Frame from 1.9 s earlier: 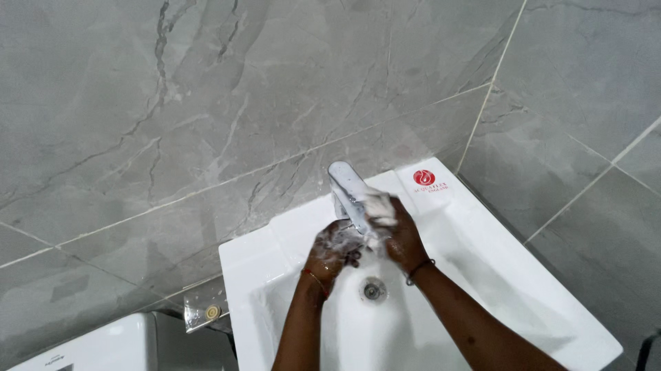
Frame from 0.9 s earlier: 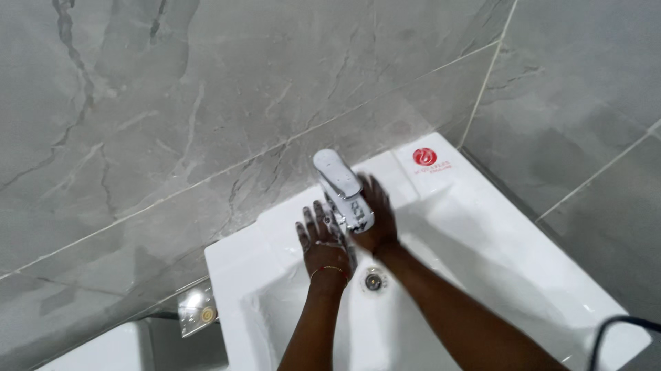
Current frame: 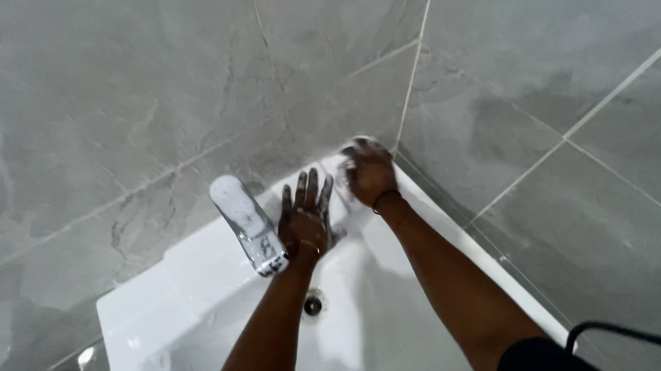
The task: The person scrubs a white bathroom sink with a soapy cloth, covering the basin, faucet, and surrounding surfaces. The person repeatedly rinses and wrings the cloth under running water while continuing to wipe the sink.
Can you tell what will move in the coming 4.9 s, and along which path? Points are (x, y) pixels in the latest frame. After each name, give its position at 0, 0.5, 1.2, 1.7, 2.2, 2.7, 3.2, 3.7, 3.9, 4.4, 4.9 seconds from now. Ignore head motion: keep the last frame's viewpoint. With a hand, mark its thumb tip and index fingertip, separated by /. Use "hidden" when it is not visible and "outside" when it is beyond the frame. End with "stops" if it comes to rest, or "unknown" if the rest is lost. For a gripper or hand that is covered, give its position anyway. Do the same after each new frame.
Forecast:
white soapy cloth: (356, 149) (434, 228) (431, 219) (428, 212) (477, 265) (438, 223) outside outside outside outside (565, 340)
left hand: (346, 235)/(325, 179) (341, 220)/(334, 174) (324, 218)/(341, 187) (327, 214)/(342, 185) (346, 221)/(352, 181) (460, 333)/(422, 290) outside/(386, 351) outside outside outside outside
right hand: (355, 170)/(350, 154) (428, 244)/(428, 218) (350, 301)/(325, 274) (412, 229)/(418, 202) (461, 283)/(460, 250) (427, 240)/(440, 199) outside outside outside outside (560, 332)/(587, 325)

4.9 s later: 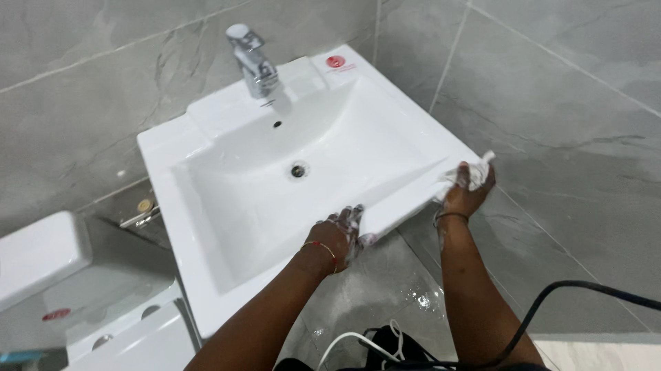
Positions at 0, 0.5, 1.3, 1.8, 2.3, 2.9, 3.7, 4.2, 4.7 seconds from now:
white soapy cloth: (467, 175) (388, 221) (159, 236) (183, 240) (148, 144) (144, 173) (248, 183) (224, 243) (161, 180)
left hand: (366, 240)/(357, 207) (276, 276)/(270, 267) (219, 312)/(218, 304) (238, 262)/(202, 247) (221, 265)/(175, 252) (199, 226)/(167, 223) (207, 219)/(179, 203) (202, 234)/(197, 216) (257, 298)/(256, 275)
right hand: (461, 165)/(481, 163) (372, 225)/(390, 205) (176, 247)/(150, 234) (200, 263)/(178, 236) (144, 176)/(153, 158) (147, 188)/(143, 177) (248, 200)/(257, 185) (227, 267)/(233, 238) (168, 195)/(160, 183)

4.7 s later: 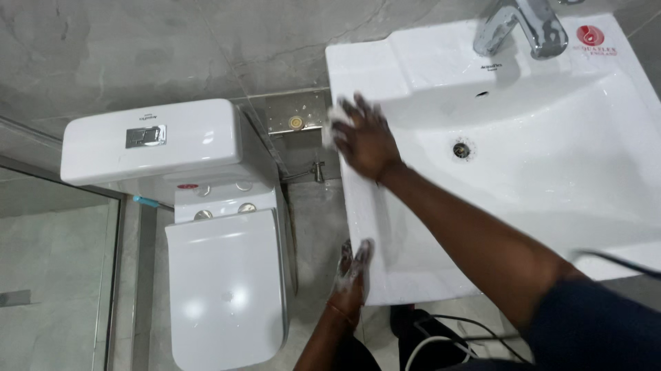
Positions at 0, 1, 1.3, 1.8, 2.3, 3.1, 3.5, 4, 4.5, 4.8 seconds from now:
white soapy cloth: (337, 122) (389, 147) (374, 206) (355, 120) (362, 185) (357, 172) (351, 96) (366, 145) (361, 93) (368, 206)
left hand: (370, 271)/(374, 247) (362, 190)/(365, 157) (355, 192)/(356, 162) (342, 241)/(344, 217) (357, 187)/(352, 173) (341, 201)/(336, 172) (346, 189)/(337, 164) (376, 149)/(354, 122) (349, 166)/(335, 160) (319, 161)/(341, 160)
right hand: (339, 142)/(333, 124) (381, 150)/(390, 131) (374, 225)/(383, 195) (354, 156)/(352, 124) (347, 236)/(351, 182) (351, 214)/(356, 165) (346, 125)/(348, 89) (343, 197)/(349, 158) (343, 133)/(352, 94) (353, 250)/(354, 202)

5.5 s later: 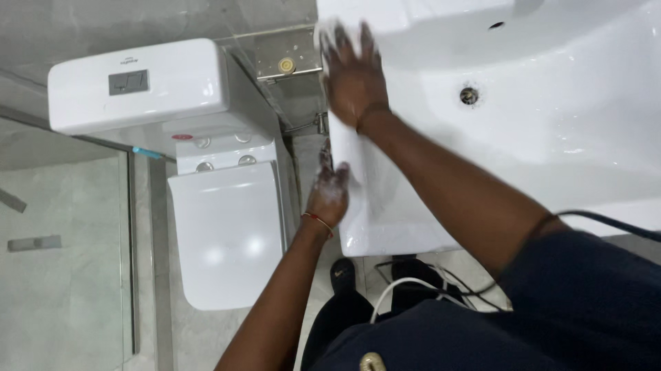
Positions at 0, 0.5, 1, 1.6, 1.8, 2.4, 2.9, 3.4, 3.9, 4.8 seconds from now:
white soapy cloth: (333, 37) (338, 92) (346, 112) (352, 94) (355, 115) (363, 163) (393, 145) (389, 148) (322, 76) (327, 114)
left hand: (337, 171)/(345, 156) (322, 114)/(319, 106) (329, 120)/(326, 94) (373, 120)/(350, 90) (386, 115)/(359, 86) (354, 123)/(356, 91) (363, 138)/(367, 112) (353, 155)/(358, 124) (352, 193)/(335, 181) (333, 142)/(325, 121)
right hand: (325, 82)/(326, 42) (338, 141)/(330, 100) (339, 156)/(333, 121) (340, 170)/(335, 135) (345, 173)/(347, 140) (360, 172)/(356, 159) (388, 158)/(393, 132) (377, 166)/(386, 136) (319, 111)/(311, 88) (330, 154)/(324, 124)

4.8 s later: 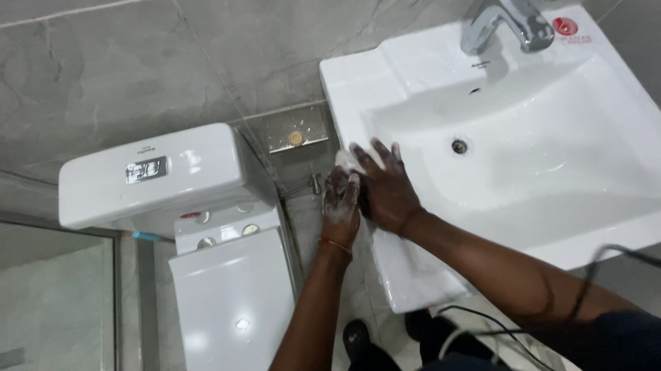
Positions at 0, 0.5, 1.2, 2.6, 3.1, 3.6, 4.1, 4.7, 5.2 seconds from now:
white soapy cloth: (351, 161) (325, 81) (486, 162) (496, 275) (442, 278) (604, 219) (511, 217) (397, 210) (482, 156)
left hand: (357, 186)/(344, 168) (353, 214)/(327, 199) (402, 202)/(392, 187) (415, 240)/(402, 230) (430, 295)/(429, 247) (467, 307)/(451, 250) (505, 291)/(473, 237) (426, 230)/(405, 212) (383, 175)/(361, 134)
right hand: (357, 196)/(348, 170) (326, 111)/(323, 87) (473, 177)/(480, 148) (495, 298)/(507, 262) (452, 296)/(462, 263) (601, 220)/(639, 206) (519, 221)/(524, 205) (407, 243)/(390, 212) (470, 157)/(488, 132)

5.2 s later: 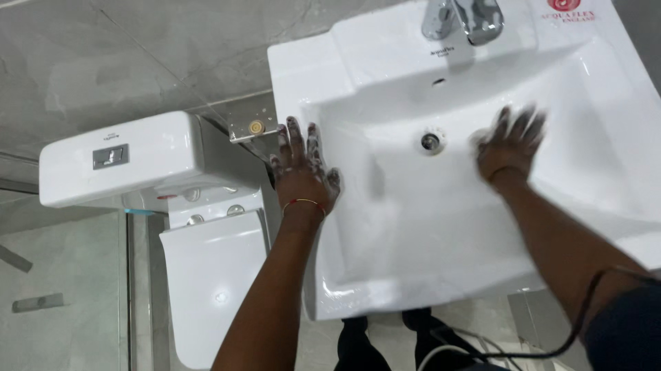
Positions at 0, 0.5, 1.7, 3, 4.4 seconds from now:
white soapy cloth: (485, 141) (375, 142) (391, 205) (510, 25) (448, 67)
left hand: (334, 171)/(312, 124) (331, 224)/(327, 189) (352, 199)/(343, 166) (466, 121)/(461, 68) (375, 127)/(372, 68)
right hand: (470, 142)/(496, 112) (363, 145)/(376, 128) (401, 216)/(390, 197) (506, 46)/(514, 21) (424, 93)/(433, 68)

